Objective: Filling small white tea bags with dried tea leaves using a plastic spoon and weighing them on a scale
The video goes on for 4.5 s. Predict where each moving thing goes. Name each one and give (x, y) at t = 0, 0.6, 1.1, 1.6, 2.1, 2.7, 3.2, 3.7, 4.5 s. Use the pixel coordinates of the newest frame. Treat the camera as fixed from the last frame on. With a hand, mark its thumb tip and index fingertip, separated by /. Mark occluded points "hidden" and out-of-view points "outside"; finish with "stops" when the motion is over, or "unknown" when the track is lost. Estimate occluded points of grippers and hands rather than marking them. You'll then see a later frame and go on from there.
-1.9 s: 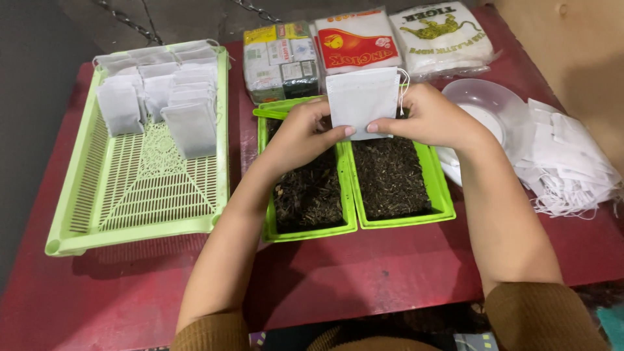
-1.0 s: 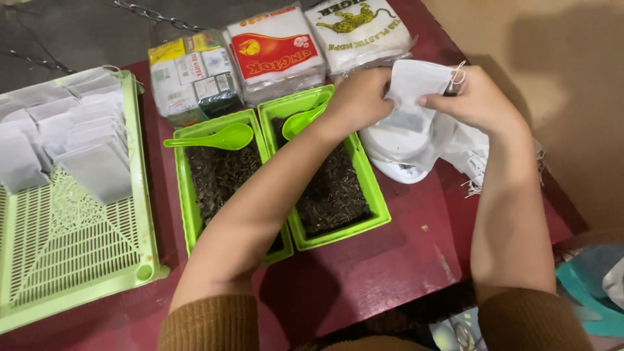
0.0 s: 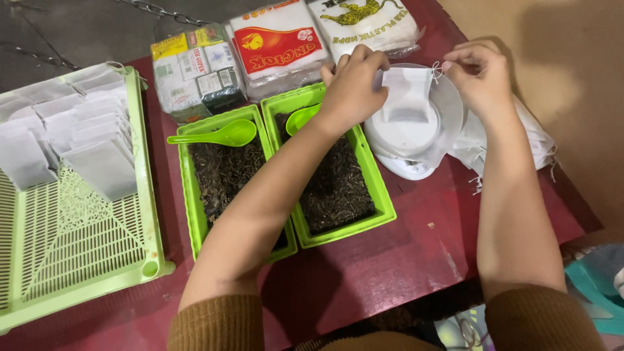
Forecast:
white drawstring tea bag: (407, 95) (408, 95) (407, 94) (407, 98) (377, 89) (249, 139) (134, 178) (102, 195) (77, 201)
left hand: (382, 90)/(386, 72) (386, 98)/(391, 82) (387, 101)/(391, 83) (388, 100)/(391, 67) (370, 82)/(370, 83) (240, 150)/(234, 130) (131, 185)/(106, 143) (81, 186)/(80, 182) (65, 193)/(60, 187)
right hand: (446, 64)/(446, 59) (437, 70)/(436, 62) (428, 86)/(424, 65) (432, 80)/(429, 76) (400, 89)/(424, 26) (258, 133)/(250, 95) (141, 156)/(136, 152) (99, 171)/(85, 173) (93, 171)/(82, 170)

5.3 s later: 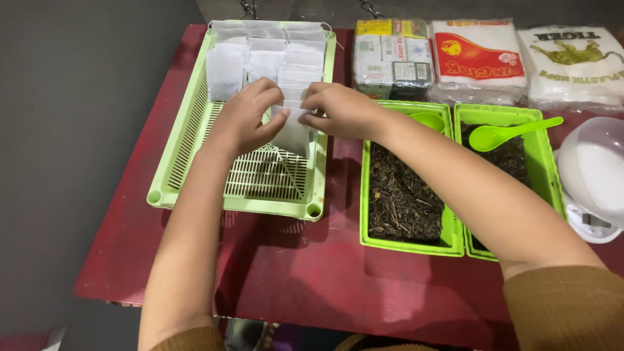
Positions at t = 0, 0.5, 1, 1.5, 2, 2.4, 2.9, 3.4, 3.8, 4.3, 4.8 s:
white drawstring tea bag: (292, 130) (295, 126) (295, 122) (302, 121) stops
white drawstring tea bag: hidden hidden hidden hidden hidden hidden hidden outside outside (490, 154) (489, 161)
left hand: (284, 114)/(279, 109) (283, 112)/(281, 110) (285, 108)/(290, 96) (313, 104)/(317, 89) (489, 136)/(507, 117) outside outside outside outside/(615, 115) (499, 146)/(518, 130) (462, 153)/(468, 143)
right hand: (305, 117)/(305, 121) (306, 117)/(306, 114) (307, 113)/(302, 101) (354, 103)/(346, 92) (577, 119)/(567, 90) outside outside outside outside (524, 131)/(518, 129) (534, 146)/(515, 143)

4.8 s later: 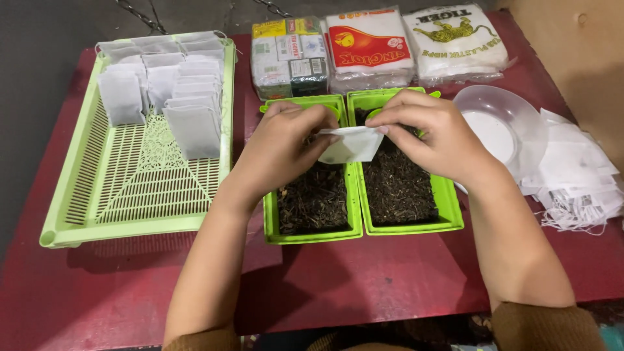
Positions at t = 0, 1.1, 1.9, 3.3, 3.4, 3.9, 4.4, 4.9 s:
white drawstring tea bag: (351, 144) (352, 143) (359, 138) (344, 166) (344, 167) (351, 151) (349, 156) (345, 171)
left hand: (328, 141)/(329, 131) (337, 160)/(343, 125) (332, 142)/(338, 108) (349, 152)/(346, 144) (349, 152)/(346, 144) (348, 141)/(331, 131) (347, 149)/(341, 147) (354, 155)/(352, 150)
right hand: (385, 124)/(368, 124) (376, 134)/(374, 131) (387, 123)/(386, 119) (366, 157)/(364, 148) (366, 156)/(367, 149) (368, 153)/(369, 145) (367, 152)/(370, 146) (365, 163)/(373, 159)

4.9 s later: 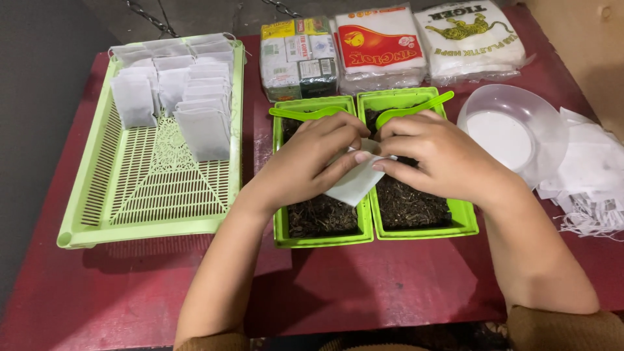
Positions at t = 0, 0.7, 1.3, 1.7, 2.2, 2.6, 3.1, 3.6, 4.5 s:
white drawstring tea bag: (356, 175) (357, 162) (360, 157) (353, 147) (364, 129) (363, 129) (355, 123) (356, 133) (365, 156)
left hand: (366, 158)/(363, 153) (357, 155)/(343, 143) (358, 154)/(348, 145) (359, 159)/(360, 111) (338, 143)/(344, 117) (332, 144)/(341, 117) (359, 159)/(354, 94) (357, 165)/(362, 92) (356, 174)/(379, 111)
right hand: (377, 166)/(384, 162) (376, 162)/(376, 155) (380, 158)/(380, 150) (381, 156)/(382, 148) (399, 134)/(401, 129) (398, 137)/(400, 133) (379, 140)/(381, 133) (363, 152)/(358, 143) (372, 168)/(366, 148)

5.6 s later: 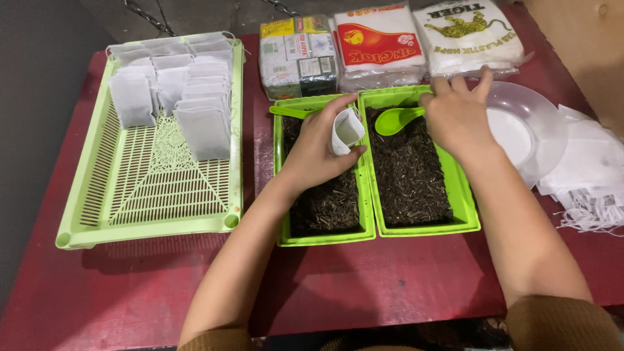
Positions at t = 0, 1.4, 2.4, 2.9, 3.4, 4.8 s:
green plastic spoon: (409, 115) (423, 123) (438, 103) (421, 102) (405, 99) (394, 103)
left hand: (361, 149)/(356, 94) (363, 153)/(358, 103) (364, 153)/(362, 106) (364, 155)/(363, 108) (364, 154)/(358, 104) (366, 154)/(364, 108)
right hand: (433, 115)/(427, 105) (427, 105)/(426, 109) (457, 72)/(455, 84) (448, 70)/(439, 78) (437, 73)/(428, 80) (423, 89)/(414, 87)

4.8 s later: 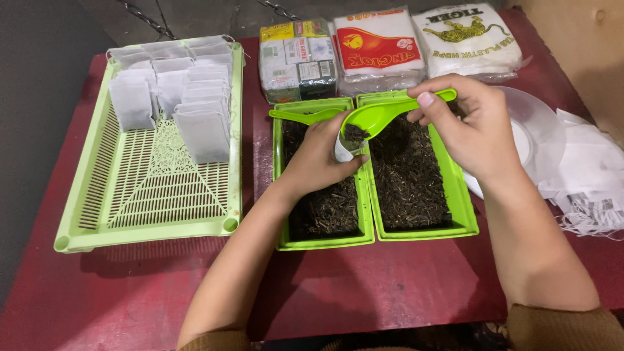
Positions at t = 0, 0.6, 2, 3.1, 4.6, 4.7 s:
green plastic spoon: (392, 110) (391, 110) (437, 90) (411, 109) (420, 177) (420, 177)
right hand: (421, 94)/(412, 93) (418, 97)/(411, 95) (465, 76)/(459, 74) (420, 99)/(416, 97) (418, 161)/(418, 170) (416, 162)/(418, 173)

